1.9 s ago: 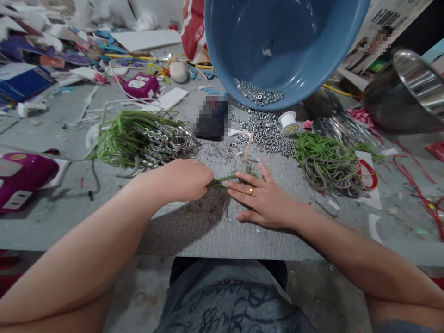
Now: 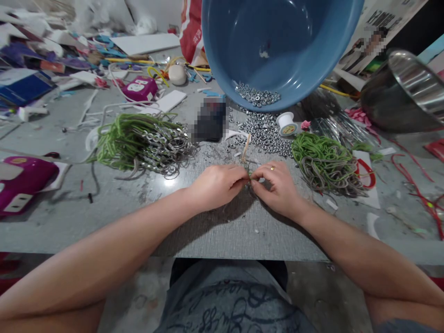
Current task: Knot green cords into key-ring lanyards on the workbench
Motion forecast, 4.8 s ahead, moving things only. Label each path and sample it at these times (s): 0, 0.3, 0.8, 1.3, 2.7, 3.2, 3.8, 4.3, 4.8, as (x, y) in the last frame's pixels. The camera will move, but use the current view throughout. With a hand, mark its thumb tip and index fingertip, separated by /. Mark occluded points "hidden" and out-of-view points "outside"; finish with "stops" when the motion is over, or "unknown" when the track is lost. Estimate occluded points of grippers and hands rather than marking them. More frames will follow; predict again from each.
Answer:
left hand: (243, 181)/(242, 185) (242, 180)/(244, 186) (246, 181)/(244, 189) (245, 181)/(245, 187) (232, 186)/(236, 192) (233, 186)/(238, 190) (244, 177)/(243, 183) (242, 179)/(243, 184) (246, 179)/(246, 183)
right hand: (252, 179)/(252, 184) (253, 180)/(254, 185) (251, 175)/(257, 188) (251, 179)/(253, 186) (247, 189)/(250, 187) (248, 189)/(249, 186) (248, 181)/(248, 178) (254, 179)/(255, 183) (250, 175)/(257, 187)

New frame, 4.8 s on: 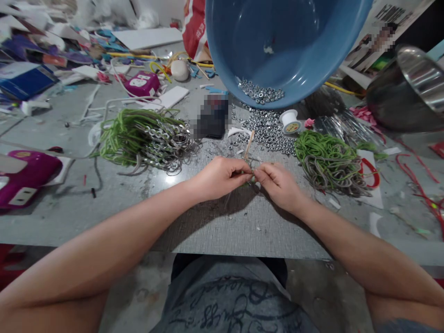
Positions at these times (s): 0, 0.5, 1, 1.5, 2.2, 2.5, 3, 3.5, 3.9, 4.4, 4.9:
left hand: (249, 176)/(249, 181) (245, 177)/(246, 181) (238, 182)/(240, 188) (241, 183)/(243, 189) (242, 183)/(244, 188) (242, 184)/(244, 187) (245, 185)/(247, 182) stops
right hand: (253, 172)/(259, 185) (250, 183)/(253, 182) (249, 188)/(250, 184) (246, 187)/(249, 184) (252, 184)/(250, 186) (254, 184)/(253, 189) (263, 178)/(262, 182) (282, 166)/(282, 172) (261, 194)/(250, 197) (254, 175)/(253, 178) (252, 185)/(247, 185)

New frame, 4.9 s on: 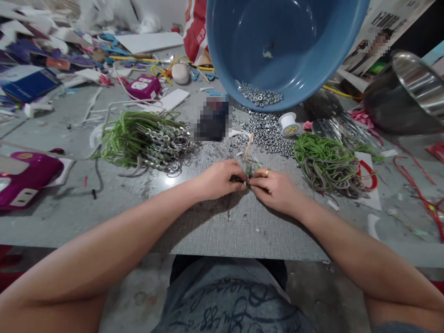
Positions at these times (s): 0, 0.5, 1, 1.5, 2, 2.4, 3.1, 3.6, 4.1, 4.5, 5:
left hand: (242, 186)/(245, 184) (243, 185)/(244, 184) (242, 185)/(244, 183) (238, 179)/(242, 178) (237, 177)/(244, 181) (246, 179)/(246, 180) (241, 180)/(243, 184) (244, 185)/(248, 189) (241, 187)/(247, 190) stops
right hand: (251, 186)/(246, 187) (249, 184)/(249, 189) (248, 190)/(251, 172) (251, 204)/(248, 166) (233, 202)/(234, 207) (254, 172)/(252, 176) (243, 194)/(245, 189) (246, 198)/(248, 193) (247, 197)/(249, 192) (248, 190)/(251, 187) (249, 193)/(250, 193)

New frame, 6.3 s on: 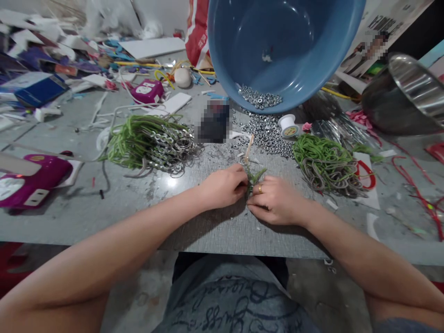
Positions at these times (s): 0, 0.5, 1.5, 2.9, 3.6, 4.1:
left hand: (242, 186)/(243, 189) (249, 194)/(244, 187) (241, 200)/(221, 165) (241, 181)/(241, 180) (243, 183)/(242, 184) (240, 185)/(242, 185)
right hand: (249, 207)/(254, 208) (258, 186)/(252, 180) (258, 194)/(278, 166) (258, 179)/(250, 176) (257, 180)/(247, 179) (258, 182)/(251, 180)

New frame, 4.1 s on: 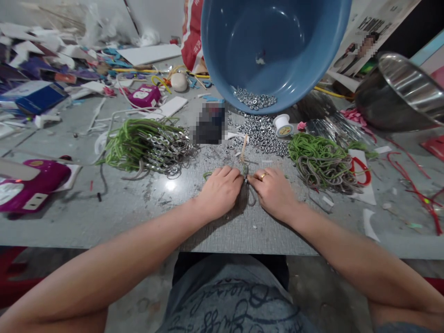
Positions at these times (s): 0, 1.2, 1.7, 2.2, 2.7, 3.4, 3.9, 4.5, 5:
left hand: (236, 185)/(238, 185) (230, 181)/(232, 185) (220, 183)/(222, 187) (236, 185)/(232, 185) (234, 190)/(231, 192) (237, 189)/(232, 189) (237, 194)/(231, 196) (233, 185)/(227, 188) (231, 187)/(227, 189)
right hand: (254, 181)/(247, 180) (252, 182)/(253, 185) (255, 182)/(257, 187) (249, 187)/(252, 188) (251, 184)/(251, 188) (252, 189)/(252, 191) (253, 197)/(256, 200) (256, 184)/(258, 188) (257, 186)/(260, 191)

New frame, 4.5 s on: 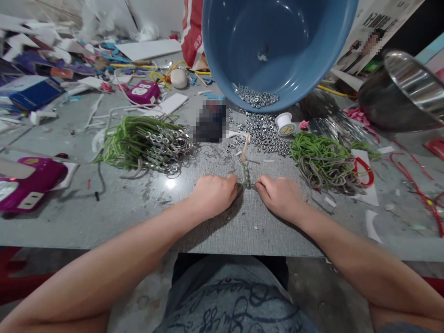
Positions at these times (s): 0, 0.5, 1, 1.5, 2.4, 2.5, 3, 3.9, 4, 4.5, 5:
green and grey knotted cord lanyard: (248, 182) (247, 182) (248, 178) (241, 161) (240, 166) (242, 165) (192, 134) hidden hidden hidden hidden
thin metal pin: (253, 162) (253, 162) hidden hidden (264, 162) (263, 164) (253, 162) (253, 161) (253, 161) (253, 161) hidden
loose green cord: hidden hidden hidden hidden hidden hidden hidden hidden (304, 149) (292, 158) (296, 177)
left hand: (233, 185)/(227, 187) (232, 186)/(227, 189) (231, 175)/(226, 183) (230, 171)/(231, 169) (241, 172)/(235, 182) (237, 168)/(234, 180) (194, 119)/(190, 132) (208, 121)/(210, 113) (238, 154)/(240, 151) (235, 164)/(243, 156) (258, 199)/(267, 195)
right hand: (257, 184)/(259, 188) (258, 186)/(261, 190) (248, 159)/(246, 158) (253, 140)/(254, 142) (269, 158)/(275, 159) (267, 162)/(272, 162) (260, 170)/(261, 168) (305, 145)/(300, 145) (297, 148)/(295, 149) (281, 152)/(278, 156) (254, 187)/(248, 190)

